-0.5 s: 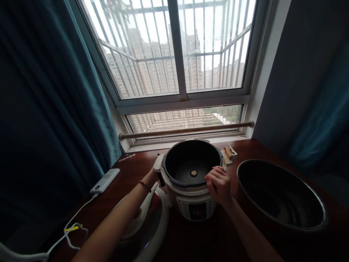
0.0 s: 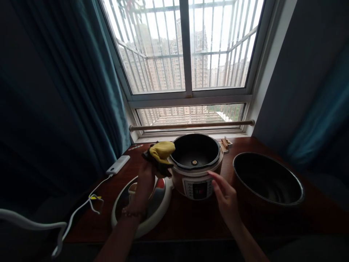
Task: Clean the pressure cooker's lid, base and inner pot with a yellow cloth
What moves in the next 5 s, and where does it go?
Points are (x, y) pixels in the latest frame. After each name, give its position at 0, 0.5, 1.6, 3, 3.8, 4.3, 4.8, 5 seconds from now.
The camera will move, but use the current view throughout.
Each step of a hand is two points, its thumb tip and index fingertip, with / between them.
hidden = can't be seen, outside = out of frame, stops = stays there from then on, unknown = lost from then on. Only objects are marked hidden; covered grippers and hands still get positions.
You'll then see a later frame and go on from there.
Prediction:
copper-colored inner pot: (267, 183) (267, 183) (267, 183) (265, 141) (192, 134) (194, 140) (194, 145) (194, 147)
yellow cloth: (160, 156) (234, 228) (232, 196) stops
left hand: (157, 161)/(156, 156) (217, 219)/(226, 219) (229, 187)/(233, 183) (175, 119)/(200, 118) (135, 125)/(154, 121) (144, 131)/(160, 128) (148, 139)/(162, 136) (149, 141)/(162, 139)
right hand: (212, 182)/(208, 172) (237, 208)/(235, 201) (317, 184)/(317, 178) outside/(316, 105) (237, 110)/(232, 110) (234, 121)/(231, 121) (229, 130)/(226, 130) (227, 131)/(225, 132)

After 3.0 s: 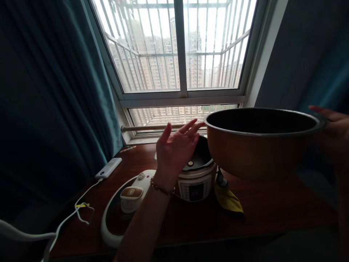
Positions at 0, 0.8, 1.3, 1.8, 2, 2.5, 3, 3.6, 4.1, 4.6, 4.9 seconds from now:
copper-colored inner pot: (261, 143) (188, 136) (190, 142) (190, 147) (190, 149) stops
pressure cooker lid: (127, 205) (127, 205) (127, 205) (127, 205) (127, 205) (127, 205) (127, 205) (127, 205) (140, 201) (118, 212) (116, 207)
left hand: (171, 121)/(196, 119) (127, 127)/(148, 123) (137, 133)/(154, 130) (142, 141)/(156, 138) (143, 143)/(157, 141) (145, 147)/(158, 145) (149, 148)/(160, 147) (143, 185)/(140, 175) (145, 196)/(142, 191) (116, 204)/(116, 196) (100, 202)/(98, 192)
right hand: (345, 104)/(306, 108) (232, 111)/(227, 111) (229, 122)/(226, 123) (224, 131)/(222, 131) (223, 132)/(220, 133) (222, 135)/(219, 136) (221, 136)/(218, 137) (242, 176)/(235, 170) (249, 217)/(240, 217) (244, 213)/(234, 213) (218, 205)/(210, 207)

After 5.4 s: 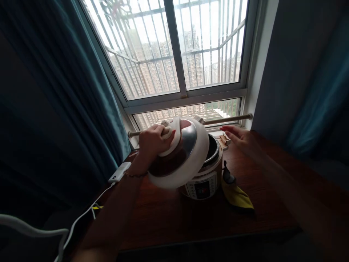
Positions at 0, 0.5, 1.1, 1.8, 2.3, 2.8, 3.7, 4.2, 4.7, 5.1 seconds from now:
pressure cooker base: (205, 182) (205, 182) (205, 182) (205, 182) (205, 182) (205, 182) (205, 182) (205, 182) (197, 182) (196, 182)
pressure cooker lid: (178, 151) (200, 148) (197, 149) (196, 149) (195, 148) stops
left hand: (174, 135)/(167, 134) (205, 129)/(197, 130) (203, 133)/(195, 131) (201, 134)/(193, 131) (200, 135)/(194, 133) (203, 137)/(197, 133) (204, 133)/(195, 130) (191, 129)/(186, 123) (168, 146)/(170, 147) (168, 147)/(168, 147)
right hand: (225, 132)/(221, 128) (217, 125)/(215, 129) (214, 129)/(212, 131) (216, 130)/(216, 134) (221, 132)/(218, 131) (224, 129)/(220, 129) (225, 133)/(223, 132) (224, 133)/(223, 133) (221, 134)/(219, 134) (219, 135)/(216, 135)

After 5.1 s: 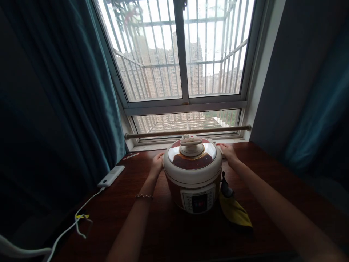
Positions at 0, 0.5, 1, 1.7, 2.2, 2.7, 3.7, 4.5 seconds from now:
yellow cloth: (234, 208) (234, 208) (227, 202) (249, 198) (249, 203) (252, 202) (261, 204) (296, 226)
left hand: (166, 154)/(166, 154) (165, 153)/(166, 153) (152, 201)/(149, 194) (246, 230)/(234, 211) (236, 226)/(232, 214) (236, 213)/(235, 208) (250, 212)/(240, 195) (162, 180)/(162, 176)
right hand: (219, 145)/(216, 145) (222, 145)/(218, 144) (228, 202)/(226, 194) (254, 164)/(258, 169) (267, 201)/(268, 197) (280, 210)/(281, 204) (249, 207)/(258, 196) (247, 172)/(245, 172)

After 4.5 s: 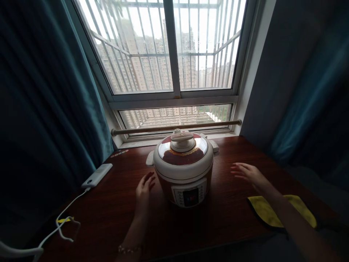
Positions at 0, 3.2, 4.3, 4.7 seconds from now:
yellow cloth: (278, 213) (274, 208) (268, 205) (268, 205)
left hand: (151, 178)/(152, 173) (167, 217)/(169, 206) (173, 222)/(172, 204) (187, 179)/(193, 176)
right hand: (237, 165)/(235, 165) (260, 213)/(258, 206) (185, 188)/(183, 193) (188, 184)/(187, 193)

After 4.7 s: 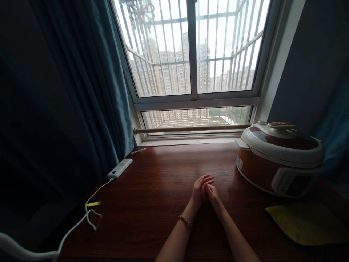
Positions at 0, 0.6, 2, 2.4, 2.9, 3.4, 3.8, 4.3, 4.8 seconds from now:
left hand: (205, 178)/(211, 177) (209, 183)/(215, 184) stops

